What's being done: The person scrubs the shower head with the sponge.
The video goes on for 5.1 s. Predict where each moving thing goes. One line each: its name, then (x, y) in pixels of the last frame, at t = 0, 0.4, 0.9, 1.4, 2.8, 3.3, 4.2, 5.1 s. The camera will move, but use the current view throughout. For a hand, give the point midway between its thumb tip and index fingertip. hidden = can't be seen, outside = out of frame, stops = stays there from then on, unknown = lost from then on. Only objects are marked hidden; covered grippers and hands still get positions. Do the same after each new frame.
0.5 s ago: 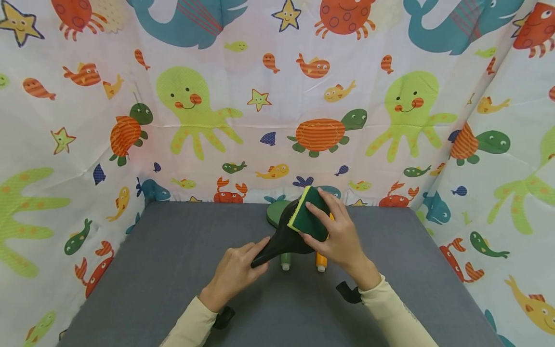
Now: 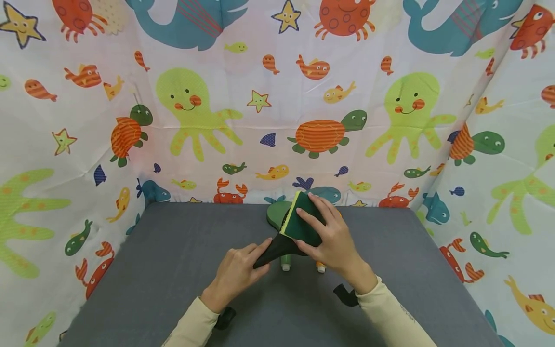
black shower head: (284, 244) (288, 241) (279, 243) (283, 221) (282, 221) (285, 226) (287, 236) (288, 239)
green and yellow sponge: (303, 219) (309, 213) (299, 227) (299, 231) (319, 222) (321, 218) (330, 222) (331, 224)
right hand: (299, 223) (305, 217) (294, 233) (295, 238) (318, 227) (319, 224) (331, 223) (333, 222)

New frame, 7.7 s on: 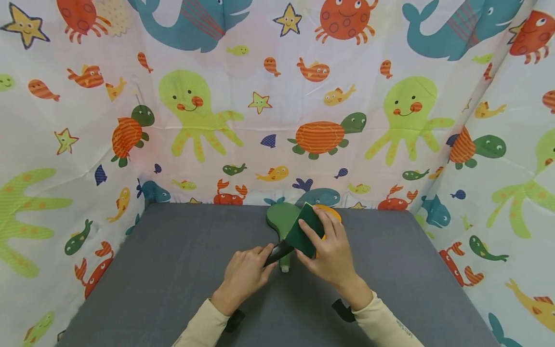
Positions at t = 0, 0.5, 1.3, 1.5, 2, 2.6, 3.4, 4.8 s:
black shower head: (283, 249) (289, 244) (290, 245) (294, 230) (294, 213) (290, 212) (288, 217) (286, 226)
green and yellow sponge: (305, 229) (311, 221) (311, 221) (316, 218) (310, 223) (324, 216) (321, 215) (330, 218)
left hand: (278, 253) (280, 251) (290, 249) (291, 245) (291, 241) (284, 238) (280, 240) (271, 250)
right hand: (301, 234) (307, 225) (308, 227) (314, 223) (309, 227) (321, 219) (318, 221) (331, 220)

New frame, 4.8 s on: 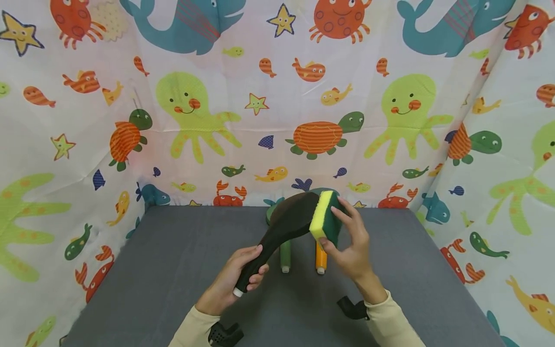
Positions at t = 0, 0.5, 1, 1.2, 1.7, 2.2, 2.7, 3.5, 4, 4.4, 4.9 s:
black shower head: (283, 227) (283, 231) (281, 230) (283, 235) (288, 236) (284, 225) (283, 217) (281, 210) stops
green and yellow sponge: (326, 219) (329, 220) (330, 222) (333, 220) (335, 218) (327, 217) (310, 224) (291, 240) (284, 250) (291, 238) (287, 248)
left hand: (268, 251) (263, 256) (260, 257) (263, 260) (270, 259) (273, 245) (276, 239) (275, 233) stops
right hand: (328, 221) (333, 219) (333, 219) (338, 215) (340, 213) (328, 218) (309, 228) (290, 246) (282, 258) (288, 247) (284, 256)

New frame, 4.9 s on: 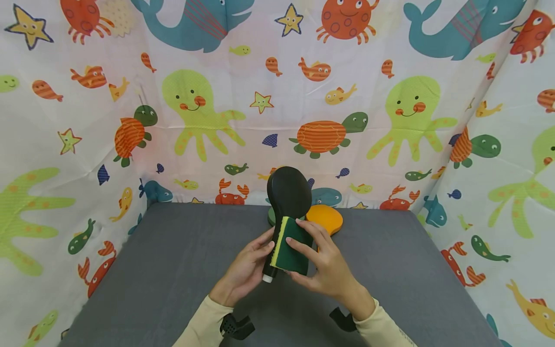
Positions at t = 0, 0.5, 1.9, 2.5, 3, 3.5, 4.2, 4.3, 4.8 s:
black shower head: (285, 207) (286, 209) (282, 204) (282, 206) (286, 205) (288, 206) (292, 212) (292, 214) (295, 218)
green and yellow sponge: (291, 246) (292, 248) (291, 247) (286, 258) (290, 250) (293, 249) (309, 232) (312, 230) (327, 222)
left hand: (280, 233) (280, 234) (278, 232) (277, 232) (280, 232) (280, 233) (282, 240) (282, 241) (282, 245)
right hand: (288, 254) (289, 256) (291, 255) (284, 266) (289, 258) (292, 256) (308, 240) (311, 237) (326, 229)

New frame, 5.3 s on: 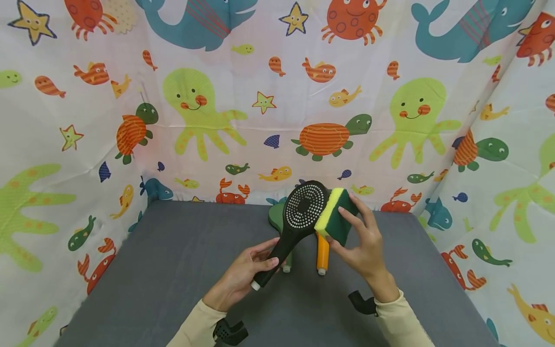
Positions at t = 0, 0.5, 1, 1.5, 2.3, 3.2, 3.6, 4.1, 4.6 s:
green and yellow sponge: (336, 217) (329, 224) (335, 219) (326, 227) (331, 221) (331, 218) (321, 225) (331, 218) (320, 224)
right hand: (335, 222) (328, 230) (334, 225) (322, 233) (327, 225) (327, 224) (317, 234) (325, 223) (316, 232)

